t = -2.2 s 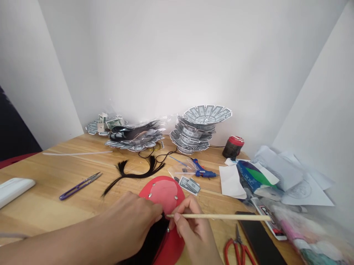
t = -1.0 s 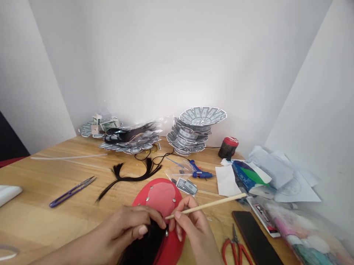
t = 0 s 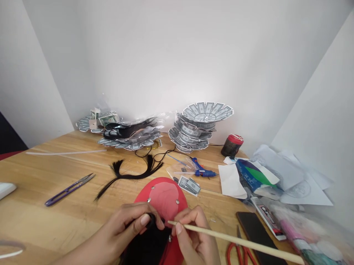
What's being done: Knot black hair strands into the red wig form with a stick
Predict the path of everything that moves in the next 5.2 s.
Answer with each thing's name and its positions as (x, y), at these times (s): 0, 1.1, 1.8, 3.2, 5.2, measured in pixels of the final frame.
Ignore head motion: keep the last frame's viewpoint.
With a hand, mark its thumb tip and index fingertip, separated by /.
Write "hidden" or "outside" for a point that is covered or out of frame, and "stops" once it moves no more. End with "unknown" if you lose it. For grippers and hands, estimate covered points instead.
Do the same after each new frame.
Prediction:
long wooden hook stick: (235, 240) (224, 228) (218, 218) (214, 212) (302, 210)
folded lock of black hair: (149, 220) (145, 209) (146, 209) (147, 211) (115, 224)
left hand: (154, 212)/(161, 231) (151, 202)/(154, 224) (151, 205)/(158, 223) (149, 207)/(155, 229) (155, 249)/(157, 251)
right hand: (180, 219)/(180, 229) (178, 218)/(178, 227) (180, 213)/(178, 226) (181, 211)/(177, 225) (245, 183)/(248, 194)

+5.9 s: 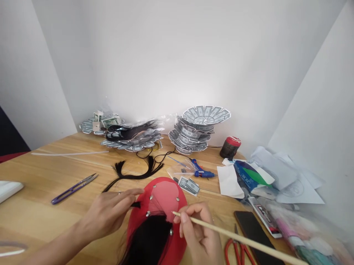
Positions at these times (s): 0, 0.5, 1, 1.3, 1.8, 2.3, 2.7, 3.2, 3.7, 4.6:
long wooden hook stick: (239, 238) (199, 240) (193, 239) (192, 240) (209, 240) (226, 224) (218, 214) (216, 212) (210, 206) (223, 222)
folded lock of black hair: (134, 205) (127, 209) (119, 215) (119, 215) (120, 214) (121, 213) (115, 214) (108, 215) (96, 221) (148, 216)
right hand: (185, 210)/(183, 218) (180, 220)/(178, 228) (178, 222)/(177, 229) (177, 222)/(175, 230) (178, 219)/(177, 229) (179, 212)/(179, 225) (180, 207)/(178, 221) (180, 207)/(178, 219) (184, 203)/(182, 216) (183, 211)/(178, 221)

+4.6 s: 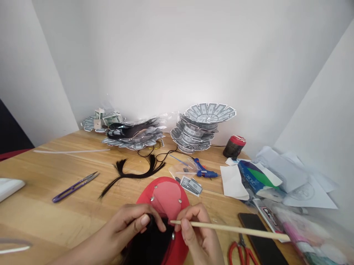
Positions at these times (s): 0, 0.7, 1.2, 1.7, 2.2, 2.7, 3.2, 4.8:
long wooden hook stick: (229, 229) (216, 246) (213, 248) (206, 248) (226, 227) (225, 228) (226, 229) (220, 215)
folded lock of black hair: (149, 219) (149, 219) (149, 219) (149, 219) (141, 220) (142, 222) hidden (128, 199)
left hand: (152, 214)/(162, 232) (154, 212)/(162, 230) (154, 213)/(162, 232) (154, 212)/(162, 231) (146, 213)/(156, 228) (143, 217)/(155, 231) (145, 241)/(160, 243) (141, 186)/(140, 205)
right hand: (186, 216)/(180, 226) (184, 224)/(180, 234) (184, 226)/(180, 236) (183, 228)/(178, 237) (186, 217)/(184, 228) (186, 218)/(183, 228) (186, 218)/(183, 228) (188, 208)/(187, 226)

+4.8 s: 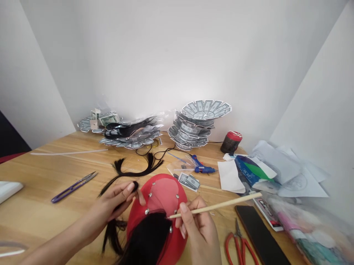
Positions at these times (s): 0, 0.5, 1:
long wooden hook stick: (215, 206) (245, 198) (300, 206)
folded lock of black hair: (126, 196) (114, 190) (112, 218)
left hand: (138, 183)/(138, 201) (118, 181)/(125, 192) (150, 239)/(155, 235)
right hand: (184, 201)/(184, 219) (206, 186)/(208, 200) (254, 183)/(253, 195)

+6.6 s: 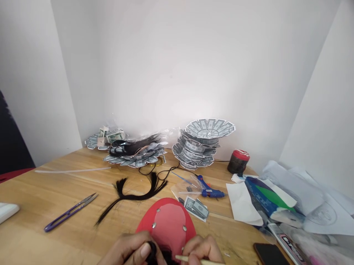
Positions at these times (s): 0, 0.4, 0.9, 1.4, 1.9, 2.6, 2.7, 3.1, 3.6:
long wooden hook stick: hidden hidden hidden (237, 263) (237, 262) (226, 244) (226, 244) (228, 244) (230, 243)
folded lock of black hair: hidden hidden (145, 242) (145, 244) (145, 244) (147, 245) (148, 247) (146, 245) (111, 234)

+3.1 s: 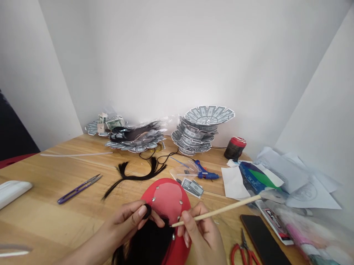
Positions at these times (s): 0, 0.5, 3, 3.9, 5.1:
long wooden hook stick: (216, 212) (218, 211) (193, 229) (149, 252) (137, 264)
folded lock of black hair: (146, 212) (115, 204) (125, 214) stops
left hand: (153, 205)/(161, 223) (131, 176)/(129, 188) (136, 188)/(144, 194) stops
right hand: (186, 208)/(185, 224) (188, 206)/(188, 224) (165, 245)/(164, 233) (146, 253)/(137, 255) (133, 259)/outside

